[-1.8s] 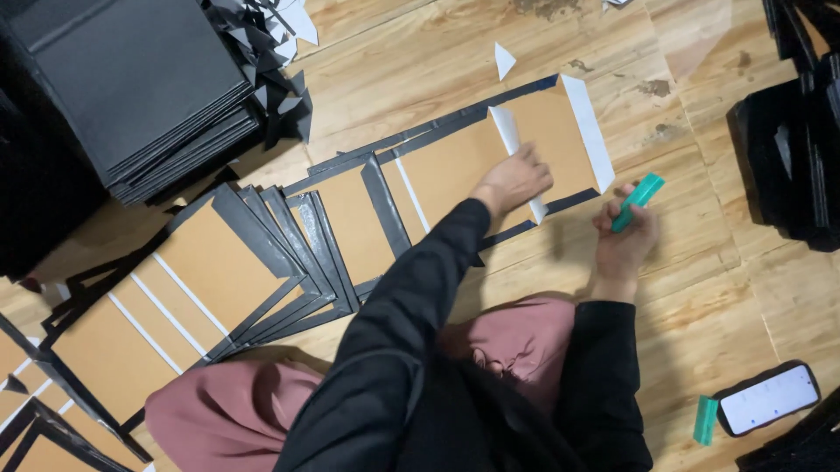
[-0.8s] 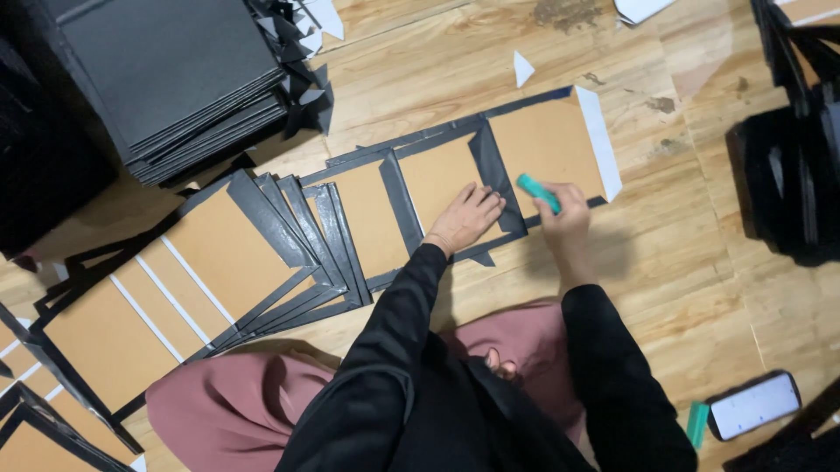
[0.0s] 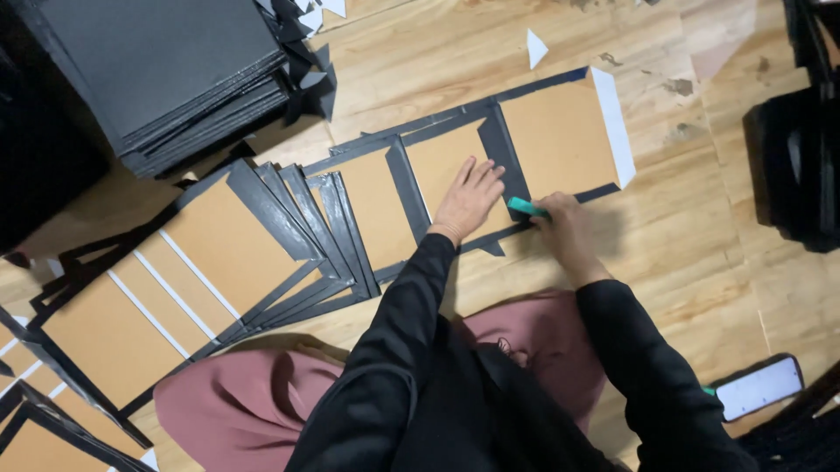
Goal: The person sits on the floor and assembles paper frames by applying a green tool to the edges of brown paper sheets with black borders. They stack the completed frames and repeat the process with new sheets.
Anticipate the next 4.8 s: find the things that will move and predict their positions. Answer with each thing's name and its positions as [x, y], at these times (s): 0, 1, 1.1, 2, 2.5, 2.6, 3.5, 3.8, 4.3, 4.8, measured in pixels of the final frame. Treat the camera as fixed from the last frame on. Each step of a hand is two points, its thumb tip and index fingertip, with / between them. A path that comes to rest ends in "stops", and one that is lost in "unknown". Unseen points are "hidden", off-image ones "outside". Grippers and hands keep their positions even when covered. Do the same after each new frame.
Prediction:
green plastic folding tool: [528, 208] [513, 168] [521, 203] [590, 143] [558, 202] [555, 216] [544, 168] [535, 135] [543, 238] [555, 218]
stack of black-bordered brown boards: [322, 243] [322, 243] [322, 243] [322, 231] [310, 239] [308, 238] [301, 240] stops
left hand: [500, 192]/[498, 190] [484, 219]/[481, 184] [483, 217]/[482, 182] [498, 234]/[503, 210] [508, 213]/[564, 179] [543, 201]/[588, 186] [529, 240]/[545, 210] [527, 238]/[539, 212] [525, 242]/[531, 216] [519, 245]/[527, 221]
right hand: [528, 218]/[535, 207] [508, 179]/[521, 164] [523, 214]/[533, 205] [580, 154]/[594, 156] [543, 215]/[552, 188] [541, 232]/[551, 194] [548, 176]/[550, 164] [542, 148]/[547, 135] [551, 257]/[556, 247] [552, 234]/[559, 219]

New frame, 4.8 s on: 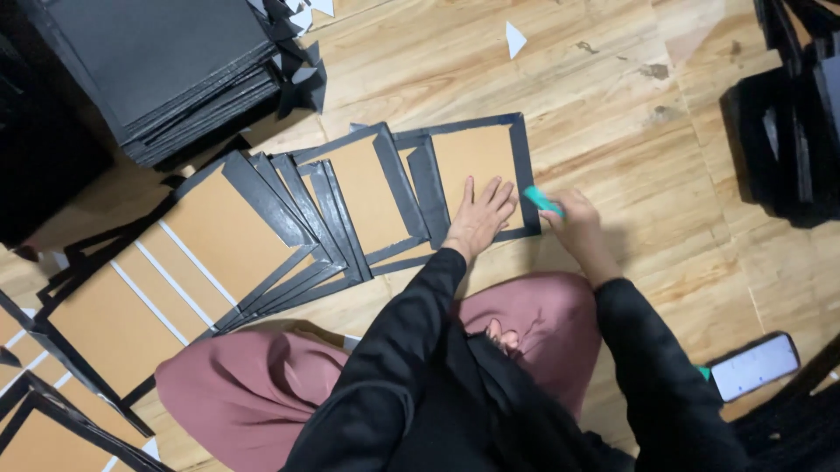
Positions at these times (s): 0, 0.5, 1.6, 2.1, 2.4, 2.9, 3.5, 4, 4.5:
green plastic folding tool: [543, 202] [519, 170] [597, 248] stops
stack of black-bordered brown boards: [295, 229] [295, 229] [202, 263] [300, 223] [294, 225] [303, 228] [402, 212] [395, 215] [352, 276]
left hand: [507, 225]/[514, 201] [501, 224]/[508, 203] [126, 330]/[82, 338] [141, 291]/[102, 295] [160, 263]/[144, 274] [174, 261]/[161, 273] [273, 223]/[244, 229] [269, 242]/[258, 223] [174, 352]/[118, 306]
right hand: [539, 214]/[545, 198] [519, 180]/[525, 166] [279, 232]/[314, 215] [402, 199]/[438, 186] [384, 206]/[425, 195] [402, 207]/[423, 196] [507, 171]/[539, 177] [523, 209]/[541, 182] [504, 269]/[521, 219]

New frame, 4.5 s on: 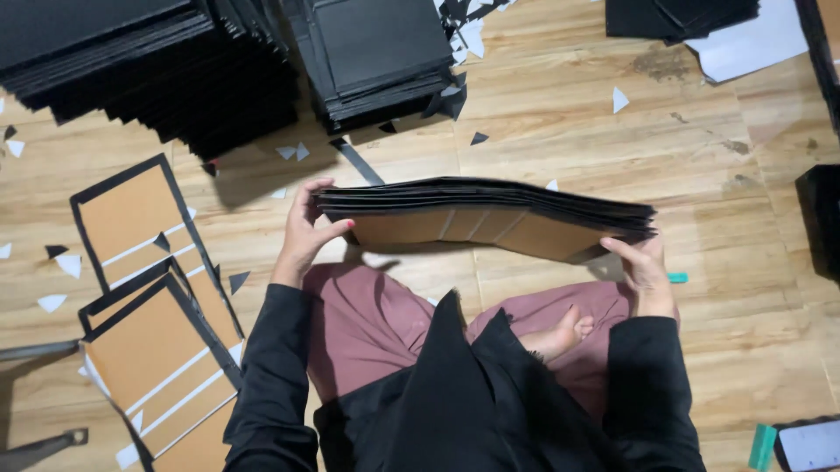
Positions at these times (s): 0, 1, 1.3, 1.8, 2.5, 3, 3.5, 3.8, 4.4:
stack of black-bordered brown boards: [483, 214] [473, 221] [459, 220] [456, 283] outside [368, 12] [363, 18] [362, 8] [362, 8]
left hand: [353, 223]/[328, 179] [386, 228]/[383, 202] [413, 232]/[330, 198] [415, 256]/[402, 254] outside [333, 142]/[319, 126] [345, 111]/[336, 109] [409, 189]/[410, 187] [475, 224]/[471, 217]
right hand: [600, 245]/[623, 207] [598, 261]/[625, 233] [556, 267]/[565, 257] [555, 382]/[564, 339] [523, 35]/[505, 30] [395, 56]/[380, 48] [383, 43]/[364, 36] [380, 70]/[360, 47] [528, 249]/[518, 226]

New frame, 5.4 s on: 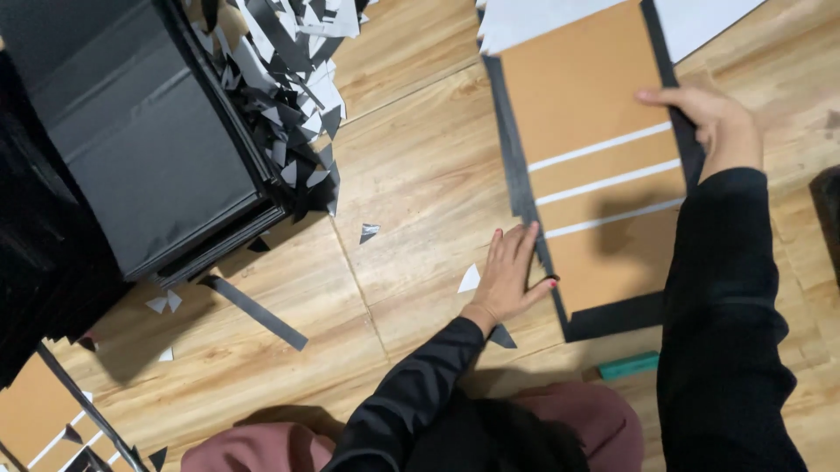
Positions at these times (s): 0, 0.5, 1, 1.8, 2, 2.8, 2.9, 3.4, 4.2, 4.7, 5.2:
green plastic folding tool: [629, 366] [629, 366] [629, 366] [629, 366] [629, 366] [615, 332] [595, 333] [558, 308] [563, 298] [404, 224] [457, 341]
stack of brown boards with white flaps: [601, 170] [512, 286] [517, 402] [384, 308] [384, 330] [371, 325] [373, 321] [390, 287] [379, 307] stops
left hand: [554, 278]/[536, 224] [439, 414]/[446, 425] outside [311, 377]/[314, 373] [323, 387]/[323, 382] [424, 327]/[424, 317] [453, 320]/[464, 308] [470, 279]/[492, 265] [430, 353]/[446, 312] [420, 344]/[426, 315] [417, 335]/[424, 309]
right hand: [636, 94]/[659, 91] [546, 177]/[558, 144] outside [422, 317]/[439, 319] [435, 341]/[443, 355] [601, 343]/[620, 329] [582, 335]/[602, 325] [552, 305]/[565, 302] [560, 299]/[572, 287] [411, 239]/[405, 224] [466, 349]/[463, 338]

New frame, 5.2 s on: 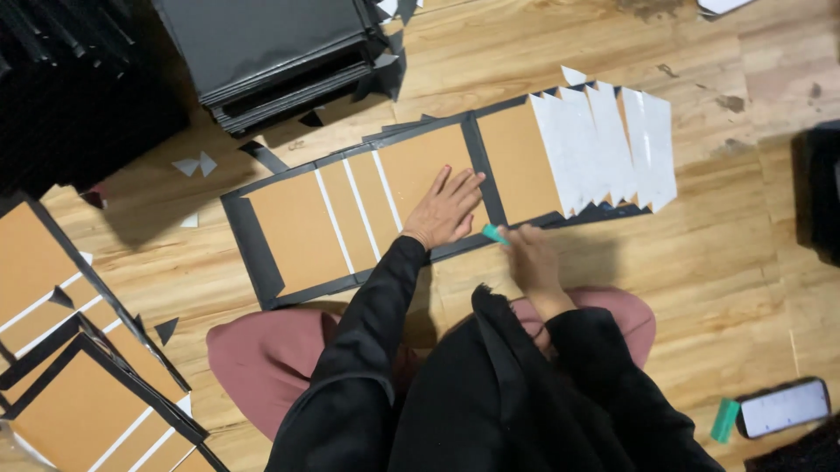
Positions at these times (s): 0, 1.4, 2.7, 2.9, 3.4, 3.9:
green plastic folding tool: [496, 236] [615, 219] [605, 213] [586, 192] [475, 104] [497, 207]
stack of brown boards with white flaps: [427, 193] [427, 193] [413, 192] [416, 189] [403, 197] [403, 197]
left hand: [473, 215]/[483, 191] [515, 236]/[523, 184] [483, 205]/[519, 183] [490, 209]/[514, 186] [486, 204]/[497, 187] [476, 194]/[492, 167]
right hand: [504, 244]/[506, 231] [606, 205]/[593, 200] [592, 201]/[580, 193] [575, 201]/[577, 189] [478, 124]/[480, 110] [506, 212]/[509, 200]

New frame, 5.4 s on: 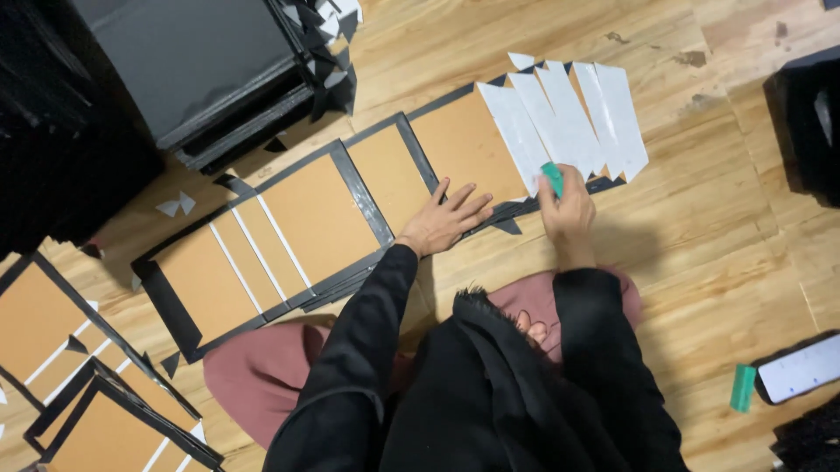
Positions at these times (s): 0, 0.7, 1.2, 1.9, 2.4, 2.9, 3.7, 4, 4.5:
green plastic folding tool: [553, 180] [514, 186] [426, 127] [455, 187] [477, 186] [581, 171] [518, 181] [500, 195] [495, 207]
stack of brown boards with white flaps: [381, 201] [381, 201] [381, 201] [366, 203] [355, 218] [368, 209] stops
left hand: [461, 231]/[492, 211] [460, 234]/[485, 212] [429, 227]/[419, 192] [323, 231]/[296, 218] [395, 208]/[369, 176] [481, 162]/[504, 153] [484, 200]/[486, 163] [485, 203]/[484, 167] [485, 201]/[480, 170]
right hand: [535, 187]/[548, 176] [513, 198]/[522, 188] [428, 142]/[431, 122] [449, 193]/[455, 188] [466, 196]/[477, 183] [564, 166]/[566, 166] [493, 204]/[515, 176] [491, 201]/[500, 179] [489, 216]/[488, 198]

